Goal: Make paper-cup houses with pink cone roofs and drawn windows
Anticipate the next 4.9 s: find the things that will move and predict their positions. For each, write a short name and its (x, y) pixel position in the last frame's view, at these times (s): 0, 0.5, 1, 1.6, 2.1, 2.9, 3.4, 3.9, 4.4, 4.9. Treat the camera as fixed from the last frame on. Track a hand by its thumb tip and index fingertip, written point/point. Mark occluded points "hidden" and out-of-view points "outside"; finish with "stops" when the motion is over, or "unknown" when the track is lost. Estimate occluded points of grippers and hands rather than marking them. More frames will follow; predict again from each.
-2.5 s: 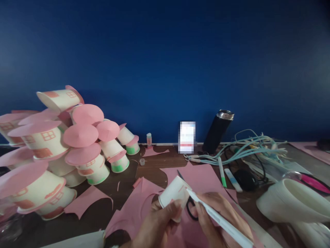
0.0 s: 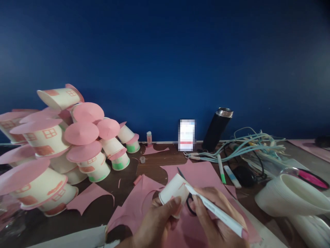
white marker with pink end: (216, 210) (216, 211) (216, 210) (215, 209) (215, 209) (214, 209) (213, 212) (211, 214) (210, 215) (216, 218)
left hand: (178, 197)/(176, 204) (178, 198)/(176, 203) (177, 195)/(175, 201) (177, 193)/(177, 192) (176, 193)/(176, 191) stops
right hand: (197, 202)/(193, 191) (198, 201)/(193, 190) (198, 201)/(194, 191) (198, 201)/(193, 192) (198, 200)/(193, 191) (198, 202)/(192, 191) (197, 203)/(191, 193) (195, 206)/(189, 196) (193, 206)/(188, 196) (196, 206)/(192, 195)

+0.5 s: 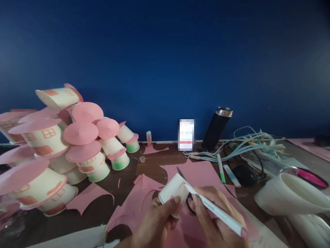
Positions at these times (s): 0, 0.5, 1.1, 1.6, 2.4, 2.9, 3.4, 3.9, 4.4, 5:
white marker with pink end: (216, 210) (215, 210) (215, 208) (215, 208) (214, 209) (213, 211) (211, 213) (210, 215) (216, 217) (217, 216)
left hand: (178, 197)/(176, 203) (177, 195)/(175, 200) (177, 192)/(176, 192) (176, 192)/(176, 191) (176, 192)/(176, 189) (175, 192)/(175, 188) (175, 192)/(175, 189) (175, 192)/(175, 189) (176, 193)/(174, 189) (177, 195)/(179, 190)
right hand: (197, 200)/(193, 190) (198, 200)/(193, 190) (198, 200)/(193, 191) (197, 199)/(192, 190) (197, 201)/(192, 191) (196, 202)/(191, 192) (194, 205)/(189, 195) (193, 206)/(188, 196) (196, 205)/(191, 194) (196, 205)/(191, 195)

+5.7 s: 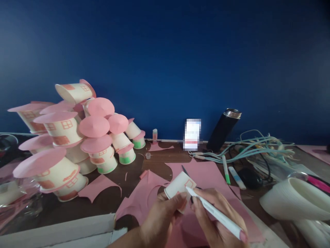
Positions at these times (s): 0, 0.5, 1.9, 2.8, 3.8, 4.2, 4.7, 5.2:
white marker with pink end: (216, 213) (215, 213) (224, 211) (221, 210) stops
right hand: (198, 203)/(194, 193) (198, 203)/(193, 194) (204, 200)/(200, 190) (202, 200)/(198, 191) stops

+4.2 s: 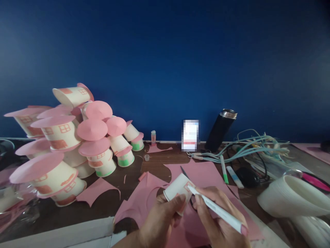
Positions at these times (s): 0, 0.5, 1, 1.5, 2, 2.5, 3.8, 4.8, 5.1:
white marker with pink end: (217, 209) (217, 209) (217, 209) (217, 209) (217, 209) (216, 208) hidden (222, 204) (222, 204)
left hand: (184, 195)/(182, 198) (183, 194)/(181, 195) (183, 193)/(184, 190) (182, 192)/(181, 187) (181, 191)/(180, 186) (181, 191)/(181, 186) (183, 191)/(182, 188) stops

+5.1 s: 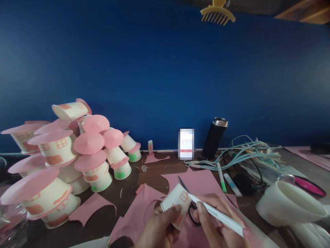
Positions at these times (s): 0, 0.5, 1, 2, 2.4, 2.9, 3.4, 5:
white paper cup with pink drawings: (176, 205) (176, 205) (176, 206) (176, 206) (176, 206) (176, 206) (176, 206) (189, 190)
white marker with pink end: (218, 215) (219, 215) (217, 214) (215, 216) (214, 217) (213, 219) (212, 221) (210, 198)
left hand: (181, 204)/(179, 202) (180, 204)/(180, 204) (181, 205)/(181, 205) (181, 206)/(180, 204) (181, 206)/(180, 204) (181, 205)/(182, 203) (181, 205)/(181, 206) (172, 195)/(183, 208)
right hand: (200, 206)/(197, 202) (200, 208)/(197, 204) (200, 208)/(196, 203) (198, 209)/(194, 203) (198, 210)/(194, 205) (196, 211)/(193, 207) (194, 214)/(191, 209) (198, 192)/(199, 182)

